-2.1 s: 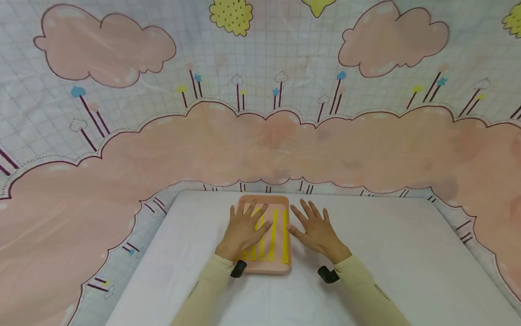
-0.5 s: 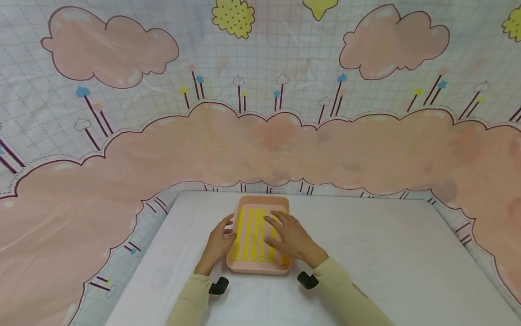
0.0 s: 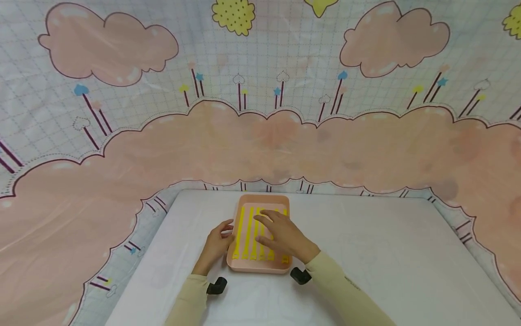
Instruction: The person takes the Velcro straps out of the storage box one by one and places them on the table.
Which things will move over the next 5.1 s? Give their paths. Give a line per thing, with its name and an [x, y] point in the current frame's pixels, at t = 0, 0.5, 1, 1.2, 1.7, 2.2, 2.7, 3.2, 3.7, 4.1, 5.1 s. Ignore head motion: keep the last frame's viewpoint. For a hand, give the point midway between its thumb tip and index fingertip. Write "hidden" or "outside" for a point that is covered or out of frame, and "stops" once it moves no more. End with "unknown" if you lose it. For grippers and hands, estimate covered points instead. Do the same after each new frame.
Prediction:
yellow Velcro strap: [248, 234] [248, 234] [248, 234] [248, 234] [248, 234] [248, 234] [248, 234] [247, 234] [246, 234] [246, 235] [245, 223]
right hand: [250, 227] [239, 228] [236, 229] [238, 232] [241, 235] [241, 236] [239, 236] [238, 238] [236, 238] [236, 236] [241, 224]

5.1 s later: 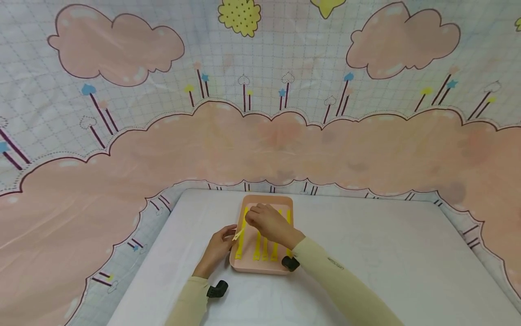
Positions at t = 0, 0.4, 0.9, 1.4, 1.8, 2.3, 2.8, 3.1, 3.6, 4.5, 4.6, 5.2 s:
yellow Velcro strap: [248, 224] [255, 217] [261, 220] [270, 220] [279, 220] [291, 222] [304, 224] [306, 226] [304, 228] [302, 230] stops
right hand: [244, 224] [248, 218] [253, 215] [263, 213] [273, 210] [286, 211] [299, 213] [302, 215] [299, 217] stops

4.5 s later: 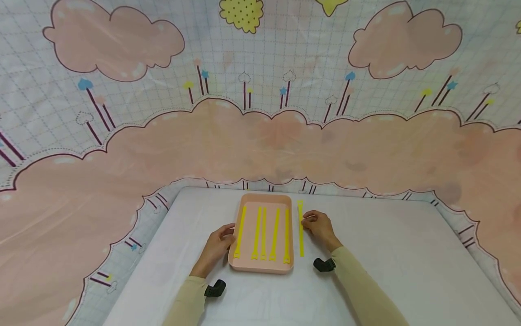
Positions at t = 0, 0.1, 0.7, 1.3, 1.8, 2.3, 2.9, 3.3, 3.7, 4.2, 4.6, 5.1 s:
right hand: [298, 220] [298, 220] [298, 219] [291, 213] [280, 213] [267, 216] [257, 221] [250, 226] [246, 230] [243, 233] [242, 235] [239, 236]

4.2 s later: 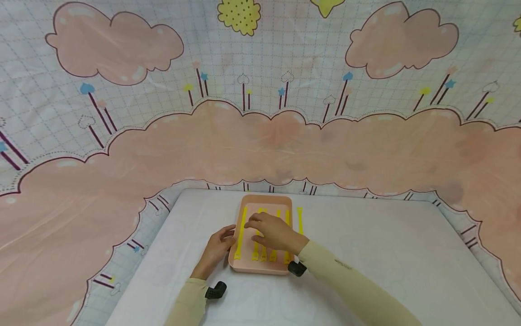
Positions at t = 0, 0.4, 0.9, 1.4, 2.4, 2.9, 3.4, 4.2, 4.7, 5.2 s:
yellow Velcro strap: [241, 234] [241, 234] [241, 234] [242, 232] [245, 233] [247, 234] [246, 234] [247, 233] [247, 227] [248, 225]
right hand: [243, 233] [242, 236] [240, 237] [239, 240] [238, 236] [238, 235] [237, 235] [236, 233] [239, 225] [244, 221]

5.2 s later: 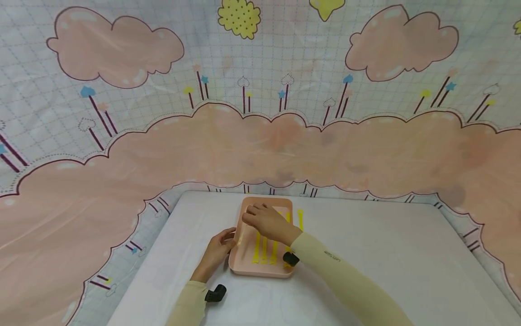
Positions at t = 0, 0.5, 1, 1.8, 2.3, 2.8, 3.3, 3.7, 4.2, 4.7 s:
yellow Velcro strap: [247, 228] [250, 219] [260, 219] [269, 221] [277, 220] [290, 226] [302, 229] [309, 230] [312, 231] [313, 233]
right hand: [243, 223] [246, 217] [250, 213] [264, 209] [274, 208] [286, 213] [298, 217] [306, 218] [308, 220] [309, 224]

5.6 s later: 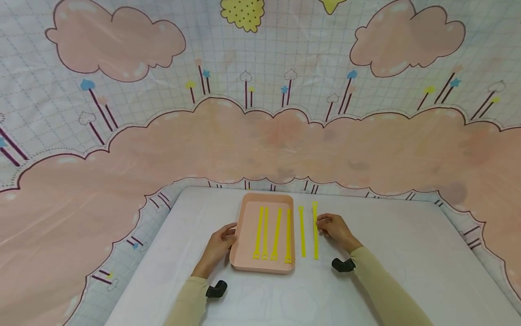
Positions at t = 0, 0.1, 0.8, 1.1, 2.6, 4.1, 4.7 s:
right hand: [311, 221] [311, 221] [312, 221] [314, 219] [285, 222] [262, 220] [251, 220]

